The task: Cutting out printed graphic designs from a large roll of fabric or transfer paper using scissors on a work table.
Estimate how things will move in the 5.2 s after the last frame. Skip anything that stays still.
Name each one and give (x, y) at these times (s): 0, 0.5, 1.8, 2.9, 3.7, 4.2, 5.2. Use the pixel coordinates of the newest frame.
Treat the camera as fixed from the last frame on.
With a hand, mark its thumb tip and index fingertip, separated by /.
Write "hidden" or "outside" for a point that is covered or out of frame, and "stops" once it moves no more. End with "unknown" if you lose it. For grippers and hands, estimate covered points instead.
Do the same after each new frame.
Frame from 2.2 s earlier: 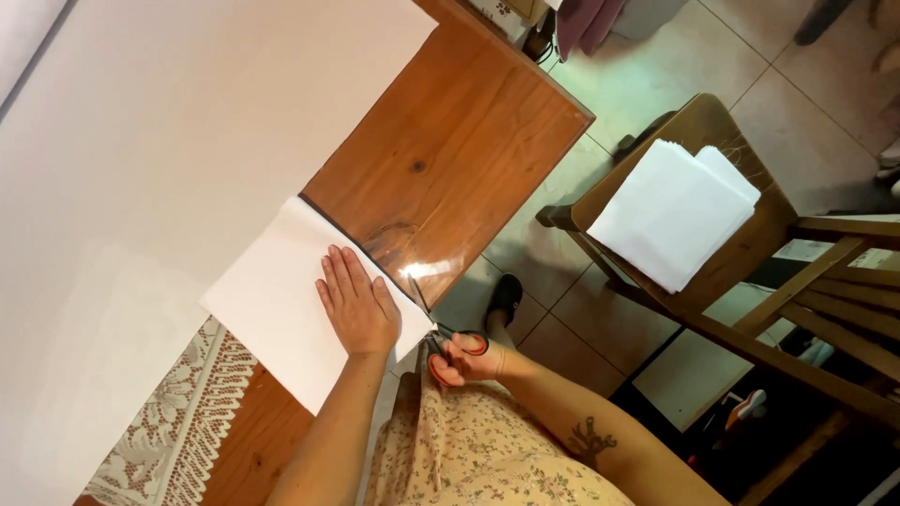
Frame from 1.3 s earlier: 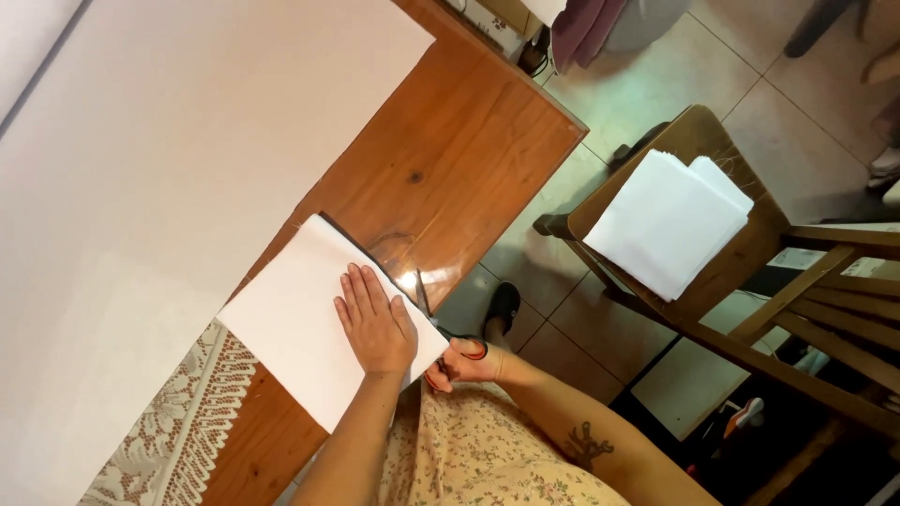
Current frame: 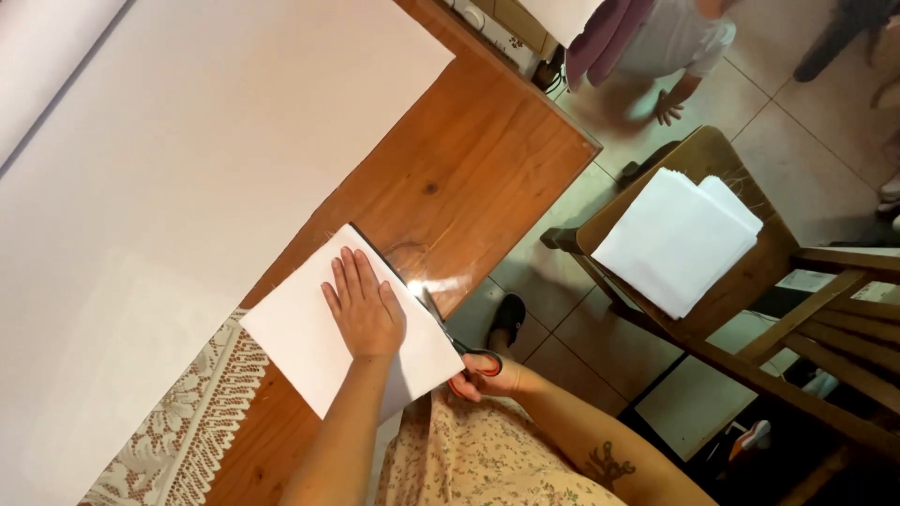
black and orange scissors: (450, 337) (455, 339) (450, 327) (453, 321) (457, 317) (457, 311) (503, 232)
folded white fabric piece: (347, 323) (358, 332) (358, 333) (364, 338) (365, 345) (366, 351) (389, 299)
left hand: (383, 285)/(360, 254) (399, 294)/(378, 263) (424, 310)/(401, 276) (458, 334)/(422, 290) (463, 356)/(436, 302) (463, 362)/(440, 308) (367, 249)/(343, 219)
right hand: (465, 350)/(461, 381) (471, 358)/(471, 385) (468, 338)/(456, 367) (465, 335)/(459, 361) (476, 327)/(456, 358) (481, 328)/(462, 352) (506, 271)/(523, 246)

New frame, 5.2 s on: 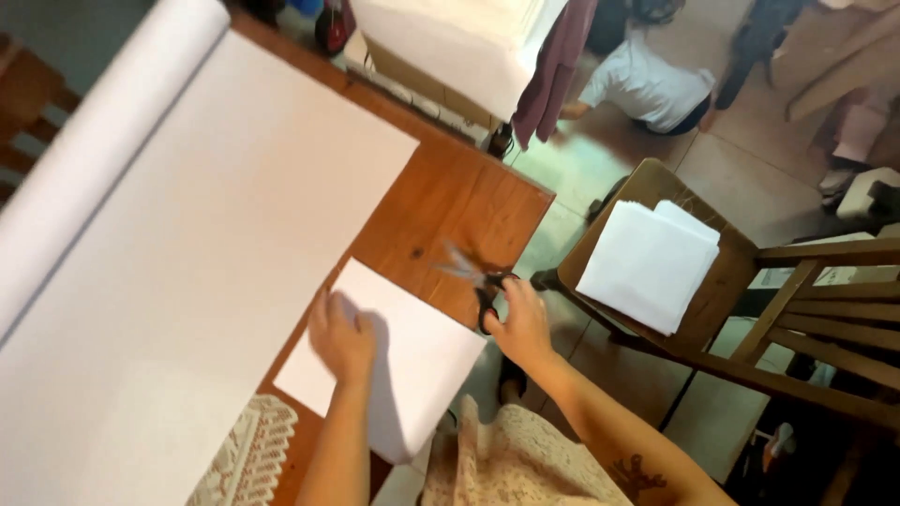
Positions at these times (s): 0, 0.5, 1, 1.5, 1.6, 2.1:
black and orange scissors: (481, 280) (427, 236) (422, 233) (422, 233) hidden hidden
folded white fabric piece: (387, 358) (388, 365) (426, 378) (603, 352) (619, 336) (657, 266)
left hand: (360, 316)/(336, 292) (347, 322)/(323, 316) (416, 367)/(422, 352) (615, 311)/(623, 311) (620, 298)/(632, 296) (655, 256)/(659, 236)
right hand: (488, 313)/(498, 288) (443, 249)/(447, 240) (436, 349)/(444, 309) (624, 380)/(627, 373) (639, 378)/(644, 375) (644, 320)/(649, 322)

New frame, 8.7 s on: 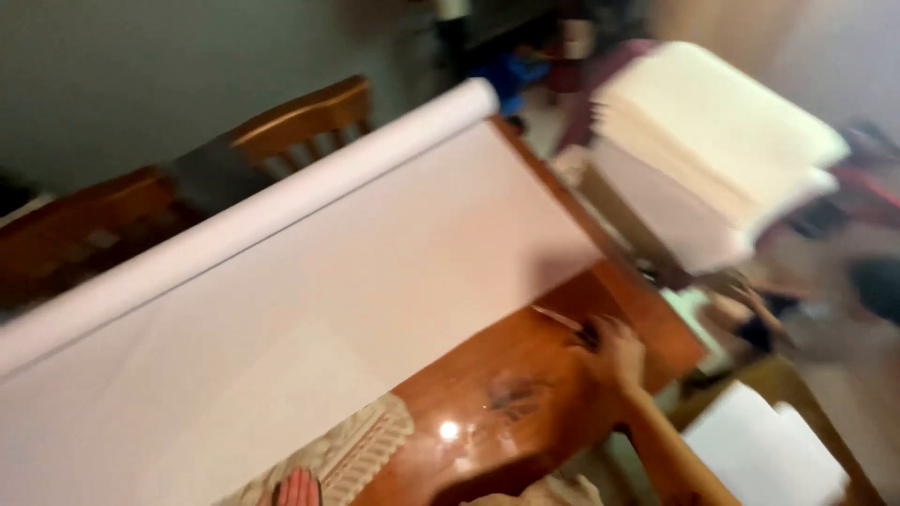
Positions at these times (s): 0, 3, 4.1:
black and orange scissors: (579, 330) (577, 416) (334, 474)
large roll of white fabric: (281, 309) (296, 412) (321, 379)
left hand: (274, 468)/(293, 459) outside (215, 411)/(193, 381)
right hand: (573, 346)/(589, 317) (571, 404)/(585, 409) (329, 487)/(354, 437)

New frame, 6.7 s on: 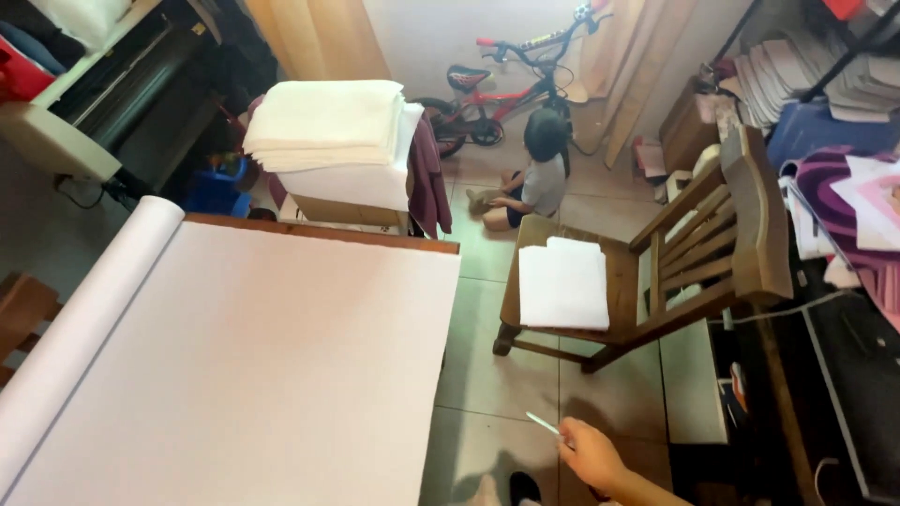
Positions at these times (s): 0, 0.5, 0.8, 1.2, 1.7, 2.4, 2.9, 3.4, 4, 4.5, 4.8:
black and orange scissors: (554, 432) (397, 357) (405, 353) (405, 353) (405, 353) (405, 353) (405, 353) (405, 353) (405, 353) (399, 329) (384, 314)
stack of cream fabric pieces: (326, 122) (326, 122) (326, 122) (326, 122) (321, 135) (268, 103) (228, 67) (338, 124) (338, 124) hidden hidden
white fabric template sheet: hidden hidden hidden hidden hidden (361, 114) (359, 79) (450, 142) (410, 274) outside outside
right hand: (559, 443)/(564, 441) (391, 358)/(381, 358) (393, 337)/(380, 320) (398, 148)/(408, 142) (403, 138)/(398, 133) (394, 92)/(398, 96) (407, 92)/(405, 110) (448, 168)/(446, 164) (390, 307)/(392, 300) (393, 336)/(394, 327) (396, 325)/(389, 311)

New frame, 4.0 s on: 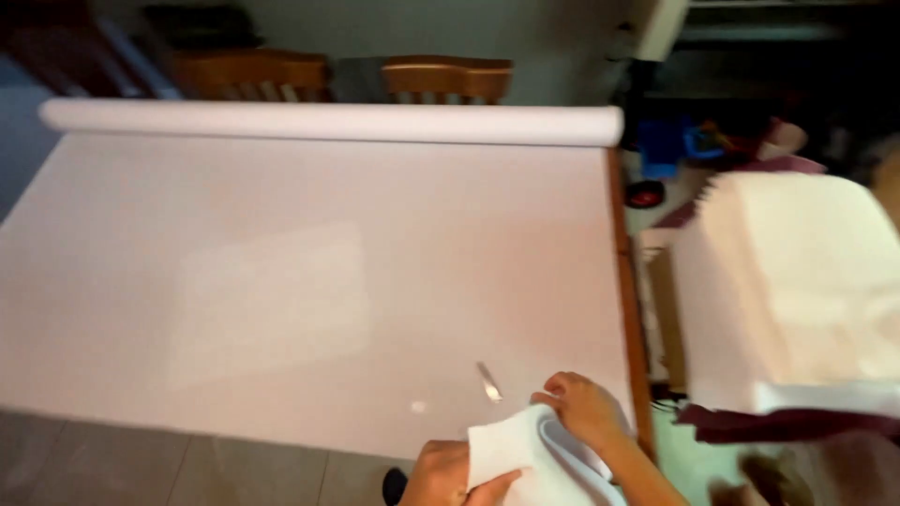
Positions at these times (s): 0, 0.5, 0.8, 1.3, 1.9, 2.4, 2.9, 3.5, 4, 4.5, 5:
black and orange scissors: (495, 392) (525, 398) (548, 370) (368, 353) (113, 330) (161, 316) (163, 312) (150, 310) (100, 387) (82, 396) (89, 405)
white fabric template sheet: (534, 461) outside (119, 497) outside outside (64, 348) (60, 335) (52, 331) (37, 328) stops
left hand: (517, 471)/(491, 474) outside (126, 502)/outside outside outside (34, 284)/(32, 294) (15, 278)/(21, 276) (13, 272)/(16, 268) outside outside outside
right hand: (538, 393)/(551, 390) (514, 392)/(527, 390) (537, 386)/(553, 374) (119, 458)/(141, 410) (81, 340)/(96, 335) (137, 305)/(165, 306) (149, 300)/(165, 303) (137, 294)/(156, 296) (82, 367)/(108, 370) (71, 380)/(85, 382) (77, 387)/(87, 391)

